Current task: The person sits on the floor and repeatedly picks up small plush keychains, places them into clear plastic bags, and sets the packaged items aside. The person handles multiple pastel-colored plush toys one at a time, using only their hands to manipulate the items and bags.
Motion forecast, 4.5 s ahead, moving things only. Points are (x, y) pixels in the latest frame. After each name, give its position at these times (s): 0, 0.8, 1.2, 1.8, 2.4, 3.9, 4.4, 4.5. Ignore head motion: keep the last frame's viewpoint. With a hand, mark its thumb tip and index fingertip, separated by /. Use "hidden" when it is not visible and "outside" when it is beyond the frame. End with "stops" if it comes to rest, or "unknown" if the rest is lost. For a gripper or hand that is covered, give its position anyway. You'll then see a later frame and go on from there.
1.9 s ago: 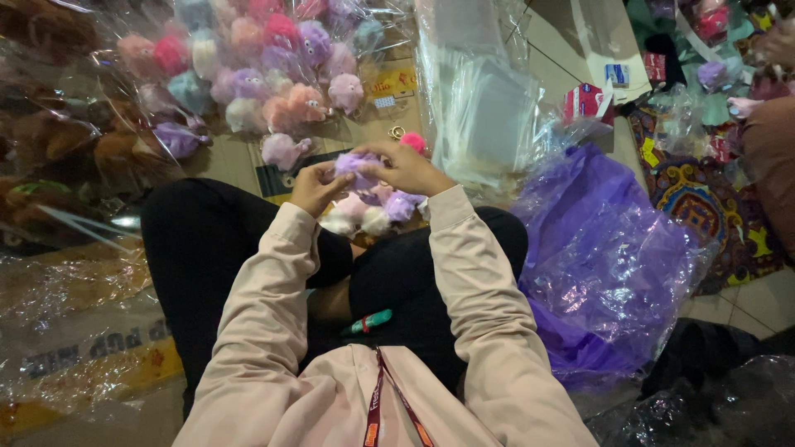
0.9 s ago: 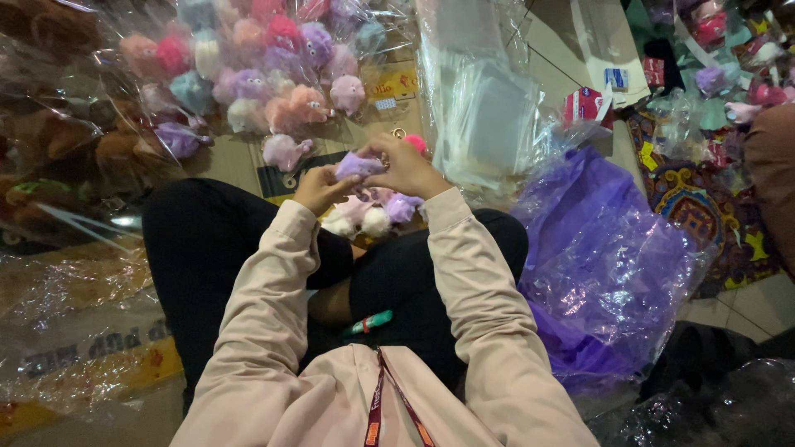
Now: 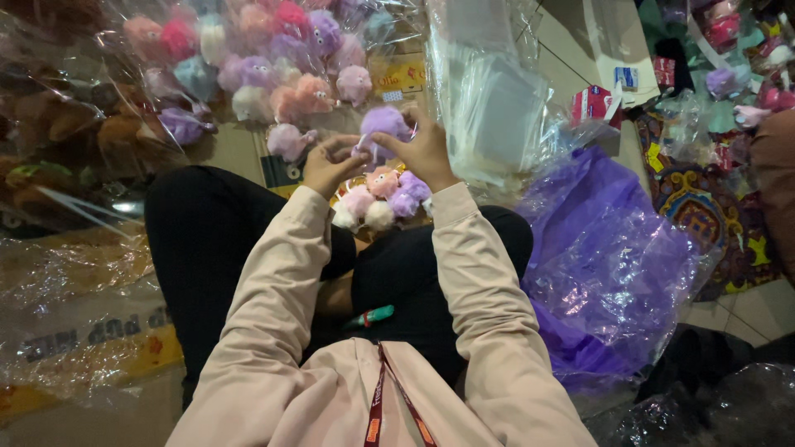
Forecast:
purple plush keychain: (384, 128) (375, 124) (377, 133) (379, 145) (375, 155) (384, 124) stops
small clear plastic bag: (373, 137) (371, 134) (368, 139) (358, 148) (359, 150) (375, 130) stops
left hand: (370, 158)/(361, 140) (383, 155)/(368, 131) (380, 163)/(367, 136) (368, 163)/(355, 145) (362, 168)/(349, 150) (360, 138)/(357, 128) (371, 140)/(360, 124) (370, 140)/(360, 123)
right hand: (367, 136)/(393, 122) (374, 144)/(386, 113) (363, 152)/(377, 123) (370, 167)/(372, 153) (366, 175)/(363, 160) (380, 139)/(400, 112) (382, 133)/(404, 117) (376, 138)/(402, 121)

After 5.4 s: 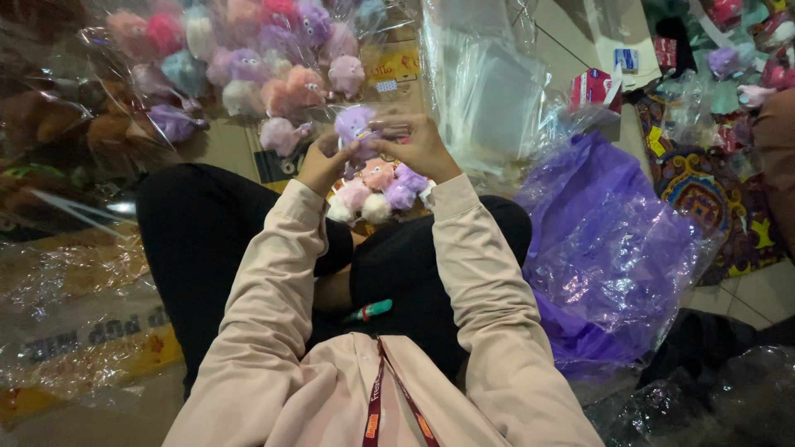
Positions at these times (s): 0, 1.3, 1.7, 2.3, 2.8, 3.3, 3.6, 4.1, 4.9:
purple plush keychain: (355, 128) (316, 137) (288, 120) (276, 115) (279, 142) stops
small clear plastic bag: (363, 130) (318, 138) (292, 120) (278, 115) (281, 139) stops
peach plush keychain: (378, 174) (378, 174) (378, 174) (378, 174) (378, 174) (378, 174) (378, 174) (380, 154) (383, 121)
small clear plastic bag: hidden hidden hidden hidden (470, 114) (361, 175) (356, 206) (334, 205) (323, 221)
left hand: (364, 142)/(358, 137) (328, 151)/(312, 130) (300, 125)/(278, 116) (296, 117)/(218, 90) (317, 145)/(283, 105) (336, 159)/(332, 149) (352, 171)/(345, 146) (326, 159)/(323, 151) (338, 180)/(328, 175)
right hand: (364, 150)/(365, 127) (460, 99)/(458, 89) (479, 114)/(494, 112) (486, 113)/(487, 110) (461, 90)/(454, 87) (362, 140)/(367, 132) (351, 158)/(358, 166) (375, 173)/(367, 164) (379, 125)/(379, 112)

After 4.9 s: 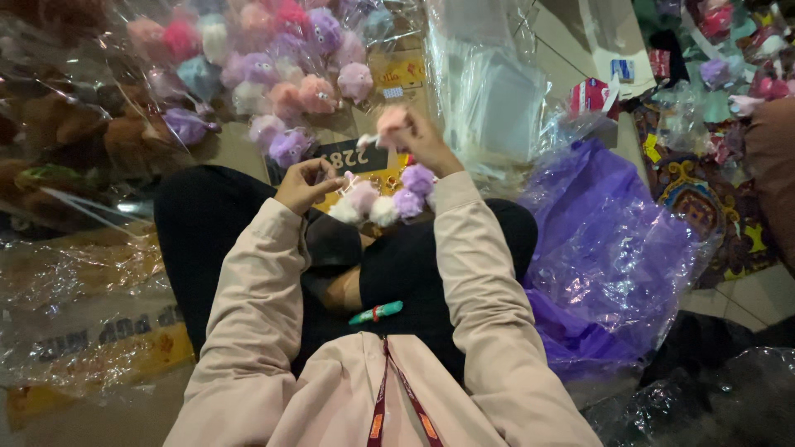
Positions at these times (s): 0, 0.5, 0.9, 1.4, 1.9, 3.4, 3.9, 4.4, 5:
peach plush keychain: (394, 125) (410, 111) (365, 143) (356, 142) (355, 136) (369, 149) (373, 144) (376, 163) (383, 151)
small clear plastic bag: (330, 223) (334, 222) (344, 213) (348, 208) stops
left hand: (346, 183)/(336, 178) (347, 178)/(342, 169) (361, 177)/(347, 149) (346, 154)/(351, 158) (343, 146)/(350, 151) (342, 153)/(337, 147) (343, 159)/(337, 156) (360, 186)/(352, 174) (356, 175)/(350, 164)
right hand: (387, 130)/(388, 118) (414, 112)/(412, 88) (357, 158)/(362, 138) (355, 162)/(362, 131) (373, 125)/(363, 117) (359, 166)/(362, 135) (362, 162)/(366, 135) (363, 182)/(359, 170) (373, 168)/(372, 152)

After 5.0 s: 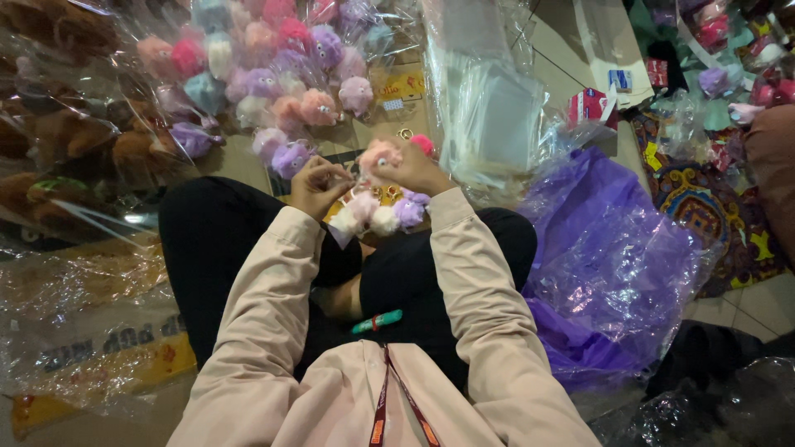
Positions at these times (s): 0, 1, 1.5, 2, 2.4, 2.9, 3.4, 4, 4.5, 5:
peach plush keychain: (380, 161) (379, 168) (375, 180) (371, 173) (368, 169) (369, 167) (370, 168) (368, 178) (360, 182) (356, 184)
small clear plastic bag: (348, 215) (371, 223) (359, 217) (360, 212) (359, 209) stops
left hand: (355, 185)/(349, 174) (380, 203)/(374, 198) (375, 199)/(360, 180) (379, 200)/(369, 183) (380, 199)/(371, 187) (372, 188)/(367, 182) (385, 202)/(375, 185) (382, 199)/(372, 190) (371, 191)/(364, 189) (377, 190)/(363, 184)
right hand: (370, 178)/(370, 163) (371, 180)/(366, 170) (372, 197)/(361, 186) (362, 186)/(366, 173) (354, 181)/(365, 169) (361, 173)/(365, 156) (364, 167)/(368, 154) (362, 180)/(363, 164) (362, 179)/(363, 170) (360, 184)/(363, 176)

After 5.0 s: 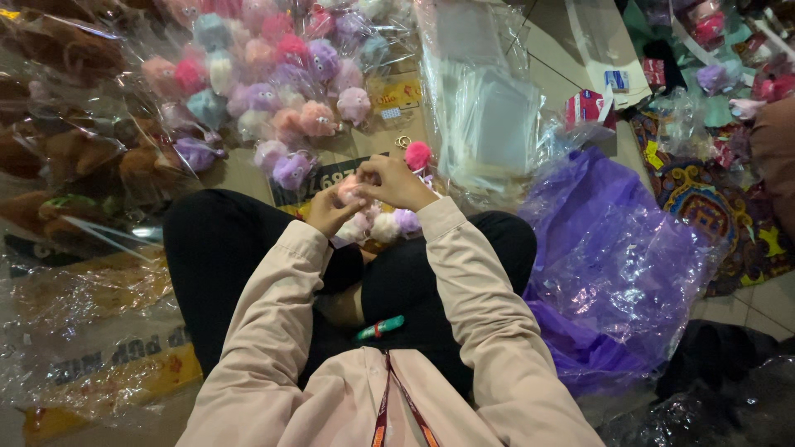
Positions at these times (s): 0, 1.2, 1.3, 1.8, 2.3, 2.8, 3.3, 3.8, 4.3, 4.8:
peach plush keychain: (353, 191) (351, 198) (351, 198) (356, 204) (362, 177) (358, 169) (358, 170) (357, 178) (347, 179) (344, 180)
small clear plastic bag: (352, 215) (351, 216) (351, 217) (351, 219) (355, 186) (351, 178) stops
left hand: (374, 197)/(360, 191) (370, 205)/(362, 202) (366, 205)/(363, 200) (370, 201)/(365, 196) (349, 183)/(344, 174) (346, 182)/(341, 175) (337, 172)/(339, 172) (347, 178)/(342, 174) stops
right hand: (356, 191)/(360, 183) (350, 207)/(353, 190) (353, 215)/(355, 192) (359, 214)/(361, 203) (368, 175)/(368, 167) (364, 173)/(364, 161) (363, 179)/(361, 152) (361, 188)/(354, 158) stops

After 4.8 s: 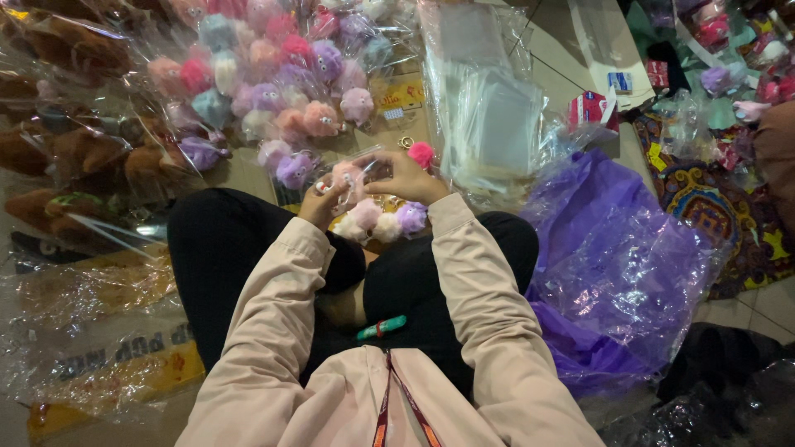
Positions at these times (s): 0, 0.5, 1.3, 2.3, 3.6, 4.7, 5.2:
peach plush keychain: (347, 180) (342, 183) (364, 147) (366, 154) (313, 174) (293, 157) (294, 160)
small clear plastic bag: (354, 179) (354, 180) (372, 147) (374, 154) (318, 173) (298, 155) (298, 156)
small clear plastic bag: hidden hidden hidden hidden hidden (503, 112) (491, 128)
left hand: (350, 182)/(345, 176) (349, 179)/(344, 177) (365, 138)/(362, 151) (373, 163)/(360, 150) (324, 175)/(314, 171) (298, 148)/(269, 139) (332, 192)/(316, 175)
right hand: (362, 189)/(353, 157) (362, 193)/(352, 162) (378, 157)/(375, 133) (382, 166)/(380, 143) (494, 126)/(496, 116) (491, 136)/(493, 136) (477, 113)/(474, 111)

